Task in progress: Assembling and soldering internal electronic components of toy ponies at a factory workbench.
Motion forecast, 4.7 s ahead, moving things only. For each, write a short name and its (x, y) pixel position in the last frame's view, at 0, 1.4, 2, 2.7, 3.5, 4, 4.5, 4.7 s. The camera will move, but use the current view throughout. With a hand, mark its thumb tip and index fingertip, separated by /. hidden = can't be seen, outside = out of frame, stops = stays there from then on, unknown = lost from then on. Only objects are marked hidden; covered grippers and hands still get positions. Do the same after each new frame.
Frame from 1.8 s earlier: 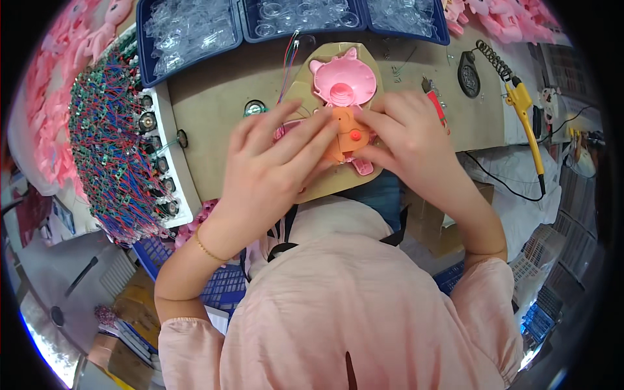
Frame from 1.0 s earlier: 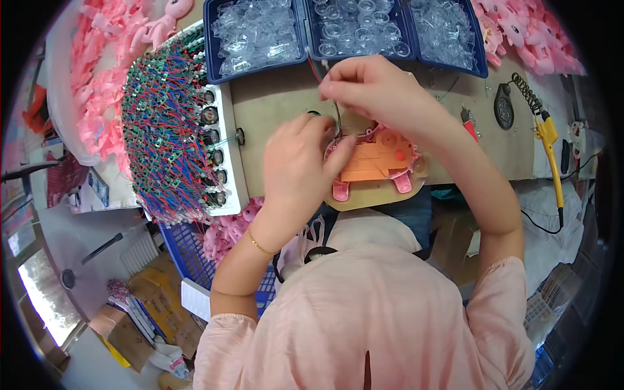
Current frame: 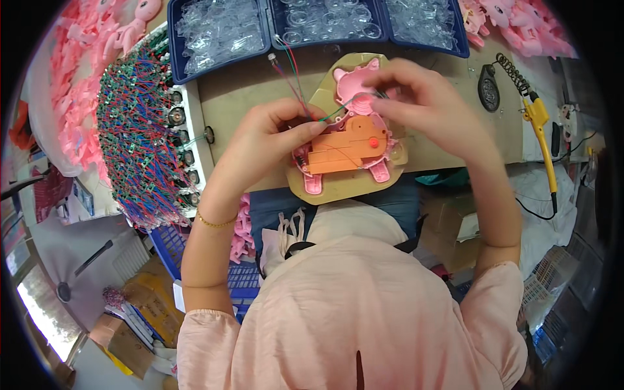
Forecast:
small round speaker: (381, 95) (358, 104) (365, 103) stops
small green circuit board with wires: (320, 120) (329, 121) (334, 119) (337, 143) stops
left hand: (322, 126)/(322, 123) (328, 130)/(326, 127) (325, 124)/(327, 118) (346, 167)/(348, 150) (341, 181)/(361, 160) (345, 181)/(361, 161) (346, 190)/(360, 164) (351, 188)/(360, 165)
right hand: (377, 102)/(365, 93) (373, 107)/(371, 96) (353, 181)/(350, 174) (389, 178)/(385, 162) (391, 189)/(401, 183) (385, 135)/(391, 125) (398, 145)/(392, 133) (397, 145)/(396, 137)

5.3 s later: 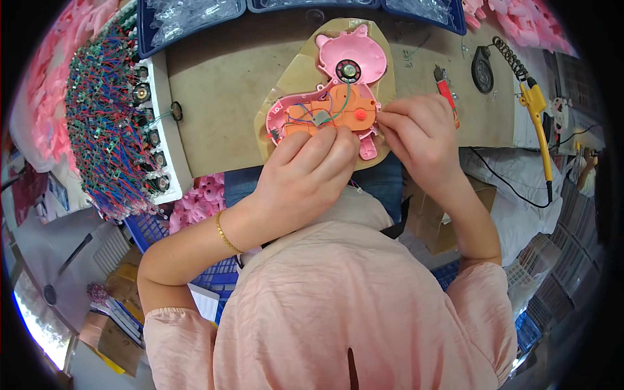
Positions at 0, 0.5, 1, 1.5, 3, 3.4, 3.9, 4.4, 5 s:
pink pony shell half with blue lever: (105, 7) (105, 7) (105, 7) (100, 8) (191, 172) (215, 118) (192, 122) (223, 102) (299, 94)
left hand: (333, 167)/(344, 143) (329, 176)/(341, 145) (289, 130)/(302, 99) outside (160, 214)/(185, 151) (225, 205)/(231, 110) (207, 173)/(200, 106) (213, 129)/(221, 108) (300, 144)/(280, 105)
right hand: (386, 130)/(387, 118) (383, 119)/(385, 105) (364, 7)/(370, 2) (390, 3)/outside (284, 219)/(262, 178) (400, 150)/(392, 131) (392, 123)/(384, 111) (353, 189)/(339, 179) (322, 152)/(310, 126)

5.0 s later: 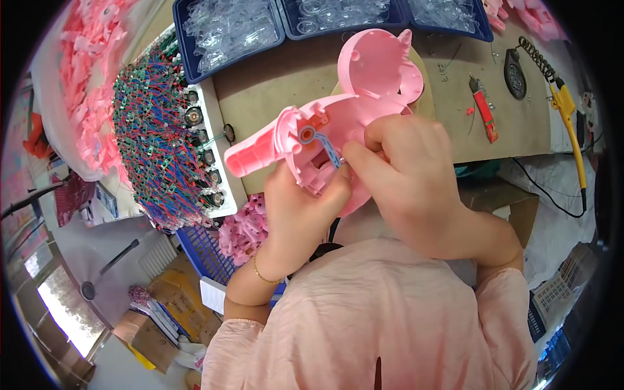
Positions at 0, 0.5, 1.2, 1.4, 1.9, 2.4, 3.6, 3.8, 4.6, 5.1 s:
pink pony shell half with blue lever: (343, 122) (340, 128) (356, 116) (426, 152) (403, 114) (399, 107) (371, 135) (369, 135) (389, 120) (391, 116)
left hand: (346, 168)/(326, 132) (345, 170)/(332, 147) (339, 173)/(344, 131) (352, 152)/(386, 113) (361, 165)/(365, 134) (369, 193)/(386, 158) (328, 184)/(326, 157) (328, 183)/(324, 157) (371, 169)/(382, 115) (393, 167)/(387, 113)
right hand: (367, 175)/(355, 153) (362, 167)/(365, 157) (439, 113)/(433, 97) (403, 120)/(382, 86) (411, 137)/(377, 110) (400, 124)/(378, 104) (410, 161)/(354, 114) (411, 163)/(352, 115) (395, 183)/(395, 202) (363, 35)/(370, 26)

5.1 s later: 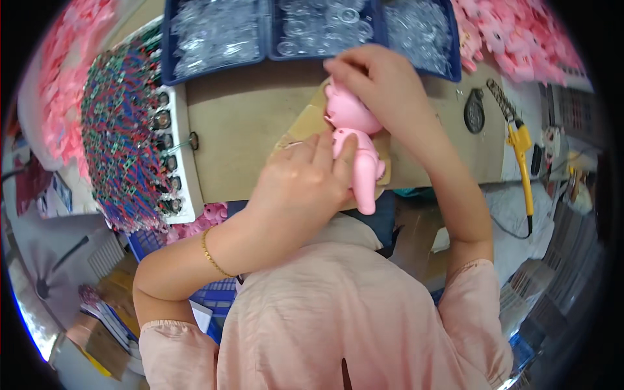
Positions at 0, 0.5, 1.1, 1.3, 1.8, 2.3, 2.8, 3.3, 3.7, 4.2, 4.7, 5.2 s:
pink pony shell half with blue lever: (353, 141) (349, 143) (340, 143) (339, 147) (341, 145) (338, 146) (346, 144) (362, 145) (353, 138) stops
black hanging electric screwdriver: hidden hidden hidden hidden hidden hidden hidden outside outside outside outside (491, 12)
left hand: (348, 187)/(349, 138) (352, 189)/(352, 136) (341, 197)/(348, 139) (343, 199)/(346, 141) (338, 194)/(350, 136) (317, 195)/(354, 133) (332, 189)/(354, 136) (349, 180)/(359, 137) (335, 177)/(358, 138) (354, 178)/(365, 130) (374, 161)/(360, 111) (368, 164)/(361, 114)
right hand: (342, 62)/(349, 54) (330, 68)/(334, 63) (373, 182)/(378, 164) (374, 186)/(377, 166) (374, 198)/(369, 193) (347, 207)/(338, 218) (384, 169)/(379, 183) (340, 87)/(342, 84) (413, 47)/(397, 48) (372, 68)/(374, 87) unknown

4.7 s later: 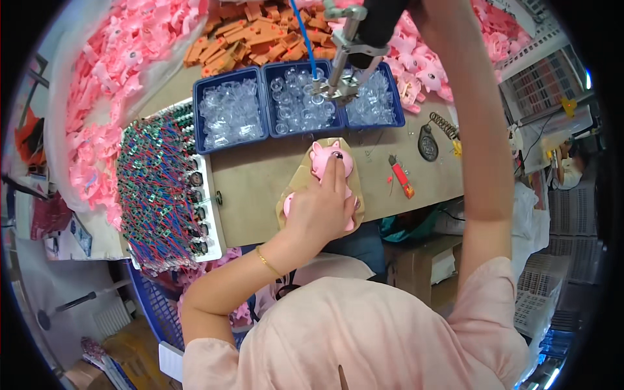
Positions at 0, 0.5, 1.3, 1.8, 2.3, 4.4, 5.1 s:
black hanging electric screwdriver: (371, 29) (394, 68) (453, 73) (411, 105) (400, 94) (417, 54) (385, 77)
left hand: (349, 200)/(333, 167) (346, 203)/(333, 169) (329, 195)/(331, 166) (320, 203)/(322, 181) (325, 193)/(329, 167) (232, 178)/(240, 165) (316, 268)/(318, 253)
right hand: outside outside/(383, 2) outside (472, 31)/(442, 43) (438, 12)/(418, 15) (484, 22)/(440, 10) (366, 13)/(329, 28)

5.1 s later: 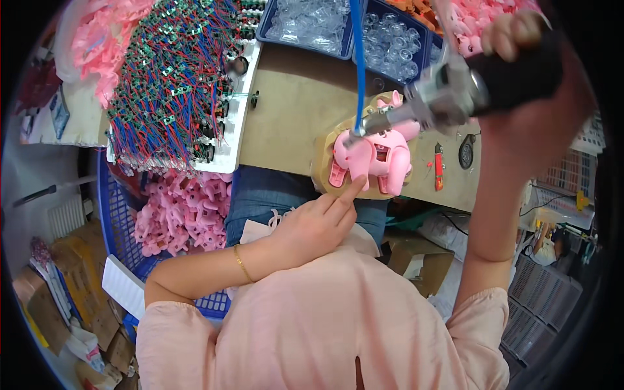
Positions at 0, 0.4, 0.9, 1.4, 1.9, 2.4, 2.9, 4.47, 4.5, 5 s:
pink pony shell half with blue lever: (376, 149) (376, 149) (376, 149) (376, 149) (376, 149) (376, 149) (376, 149) (361, 152) (351, 154) (332, 132)
black hanging electric screwdriver: (497, 80) (529, 124) (520, 152) (529, 51) (490, 10) outside outside stops
clear plastic cover piece: hidden hidden hidden hidden (397, 145) (377, 144) (374, 152) hidden hidden hidden
left hand: (335, 220)/(346, 205) (335, 220)/(342, 210) (339, 222)/(336, 218) (335, 213)/(339, 204) (388, 154)/(385, 138) (353, 172)/(361, 130) (352, 168)/(368, 133) (363, 175)/(362, 133) (357, 173)/(358, 139) (329, 142)/(343, 138)

